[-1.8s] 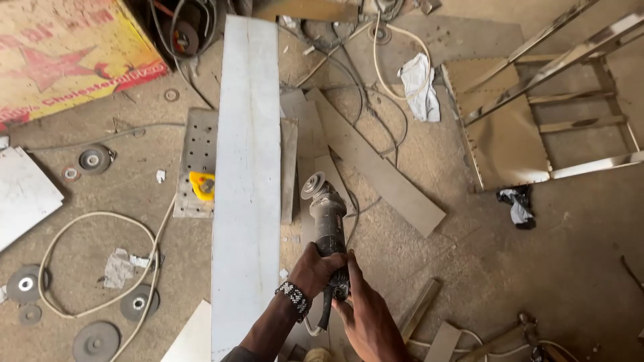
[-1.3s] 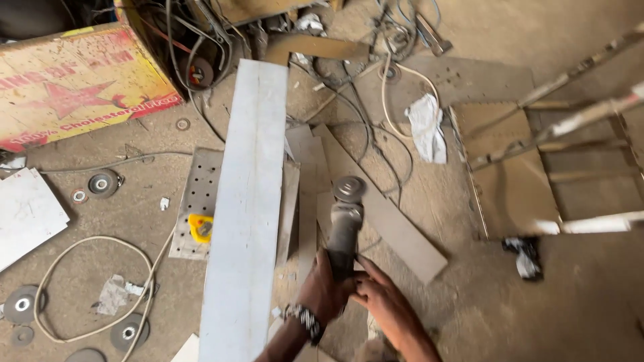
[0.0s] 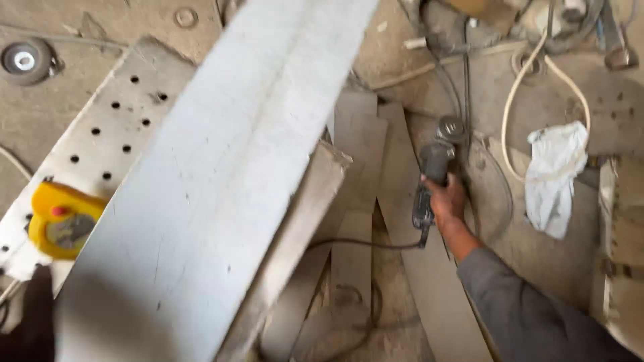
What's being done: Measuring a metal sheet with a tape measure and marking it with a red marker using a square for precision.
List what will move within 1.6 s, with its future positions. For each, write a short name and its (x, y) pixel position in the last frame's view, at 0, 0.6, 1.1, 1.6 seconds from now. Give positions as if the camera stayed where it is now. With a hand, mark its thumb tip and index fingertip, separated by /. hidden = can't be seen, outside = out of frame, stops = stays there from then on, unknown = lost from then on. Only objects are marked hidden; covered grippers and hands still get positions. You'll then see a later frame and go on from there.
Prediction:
angle grinder: (436, 173) (430, 161) (433, 161) hidden
long pale metal sheet: (229, 160) (231, 157) (217, 197) (212, 196)
right hand: (425, 177)/(434, 175) (415, 169)/(433, 175) (403, 204)/(411, 186) (315, 240)/(301, 224)

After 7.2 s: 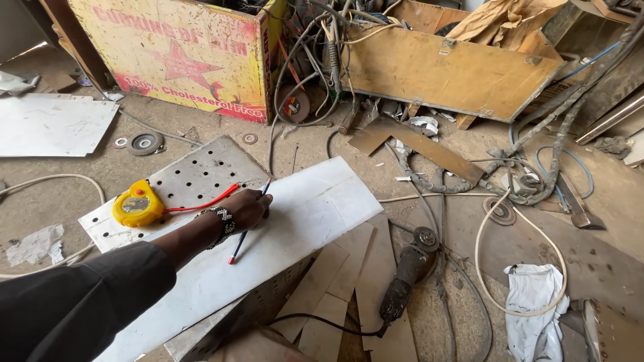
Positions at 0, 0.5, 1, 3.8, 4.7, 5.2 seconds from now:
blue pencil with red end: (250, 221) (249, 230) (241, 201) hidden hidden (256, 204)
yellow try square with black handle: hidden hidden hidden (418, 13) (286, 83) (186, 157)
left hand: (270, 198)/(269, 218) (265, 199)/(273, 226) (259, 197)/(267, 214) (298, 173)/(298, 170) unknown

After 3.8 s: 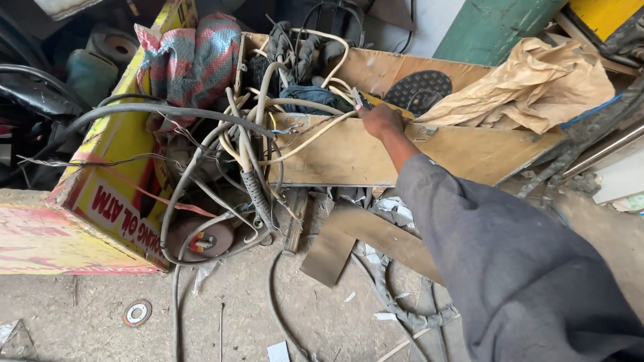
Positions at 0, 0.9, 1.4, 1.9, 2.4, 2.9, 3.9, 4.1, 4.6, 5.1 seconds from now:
yellow try square with black handle: (376, 104) outside outside outside stops
right hand: (359, 105)/(376, 111) outside outside outside unknown

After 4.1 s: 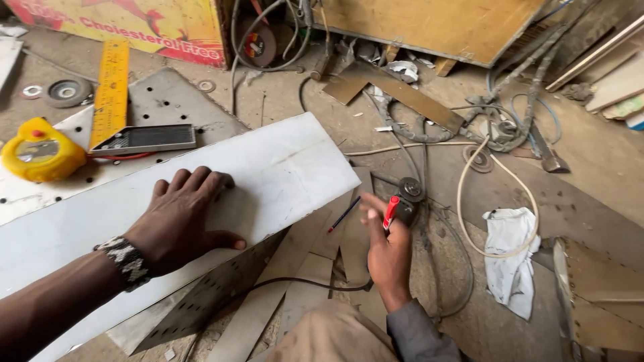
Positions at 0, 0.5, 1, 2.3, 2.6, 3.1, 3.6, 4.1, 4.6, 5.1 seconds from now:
long pale metal sheet: (146, 221) (88, 250) (88, 250) (88, 250) (88, 250) (88, 250) (88, 250) (88, 250) (57, 266) (109, 248)
yellow tape measure: (42, 153) (48, 132) (26, 100) (254, 200) (256, 204) (192, 238) (168, 267) (175, 280) (152, 274) (185, 272)
red marker: (389, 213) (265, 216) (263, 211) (379, 154) (364, 172) (367, 185) (357, 188) (353, 184) (395, 141) (398, 135)
red marker cap: (393, 203) (242, 216) (244, 210) (381, 131) (361, 150) (365, 156) (350, 159) (335, 158) (384, 115) (385, 114)
left hand: (245, 247)/(232, 187) (86, 130)/(24, 101) (75, 121)/outside (268, 217)/(254, 197) (261, 224)/(254, 201) (178, 274)/(221, 227) (164, 282)/(214, 254) (169, 294)/(207, 265) (139, 292)/(186, 273) (135, 275)/(203, 259)
right hand: (371, 215)/(361, 198) (281, 224)/(261, 188) (278, 222)/(261, 188) (350, 153)/(360, 156) (340, 168)/(348, 167) (343, 177)/(347, 173) (335, 180)/(337, 177) (333, 175)/(332, 176) (375, 139)/(383, 134) (377, 132)/(394, 127)

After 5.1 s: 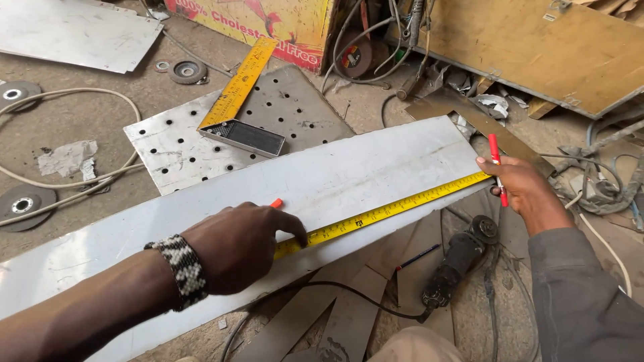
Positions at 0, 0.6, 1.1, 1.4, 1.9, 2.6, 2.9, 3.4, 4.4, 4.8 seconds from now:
long pale metal sheet: (247, 211) (288, 213) stops
yellow tape measure: (278, 250) (281, 249) (280, 250) (280, 251) (280, 250) (279, 249) (281, 250) (279, 253) (207, 278) (207, 279)
red marker: (498, 169) (519, 166) (514, 175) (515, 179) (528, 141) (385, 139) (318, 120) (442, 139) (427, 181) (425, 182)
red marker cap: (493, 145) (522, 139) (509, 150) (518, 153) (548, 111) (374, 126) (302, 114) (292, 131) stops
left hand: (258, 241)/(308, 243) (265, 248)/(317, 241) (269, 247)/(317, 244) (269, 252)/(315, 248) (269, 254)/(315, 247) (265, 254)/(315, 246) (265, 252)/(312, 244) (267, 252)/(317, 242) (272, 260)/(310, 256) (275, 261)/(311, 256)
right hand: (477, 161)/(492, 160) (508, 150)/(493, 156) (492, 170)/(491, 164) (496, 173)/(493, 167) (527, 136)/(517, 131) (387, 141)/(377, 159) (302, 123)/(326, 128) (438, 129)/(421, 114) (400, 189)/(399, 198) (397, 191)/(398, 201)

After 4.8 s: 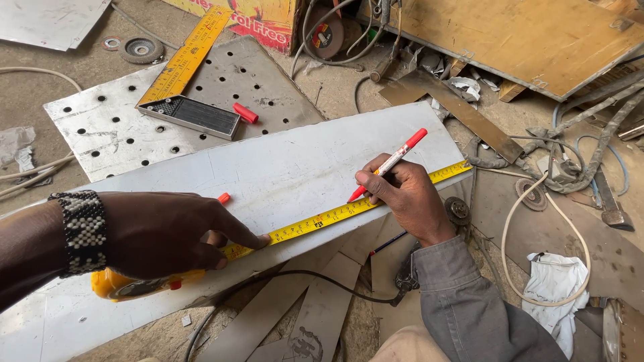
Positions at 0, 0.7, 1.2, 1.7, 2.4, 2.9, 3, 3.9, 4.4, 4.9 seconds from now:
long pale metal sheet: (236, 204) (236, 204) (236, 204) (236, 204) (193, 240) (225, 222) (229, 206) (289, 171) stops
yellow tape measure: (141, 282) (141, 283) (139, 292) (143, 292) outside outside outside (175, 192) (127, 201) (107, 208)
red marker: (389, 165) (390, 165) (450, 166) (448, 215) (455, 188) (464, 191) (474, 199) (557, 262) (496, 203) (469, 206)
left hand: (224, 257)/(268, 249) (225, 261)/(267, 250) (223, 255)/(273, 248) (221, 242)/(278, 233) outside (31, 213)/(18, 232) (52, 170)/(41, 185) (246, 183)/(243, 199) (181, 193)/(174, 200) (154, 198)/(149, 211)
right hand: (360, 175)/(362, 186) (362, 174)/(361, 184) (439, 146)/(430, 139) (434, 205)/(427, 210) (419, 177)/(426, 177) (432, 181)/(440, 186) (443, 186)/(448, 192) (537, 239)/(539, 234) (466, 197)/(473, 187) (445, 201)/(445, 193)

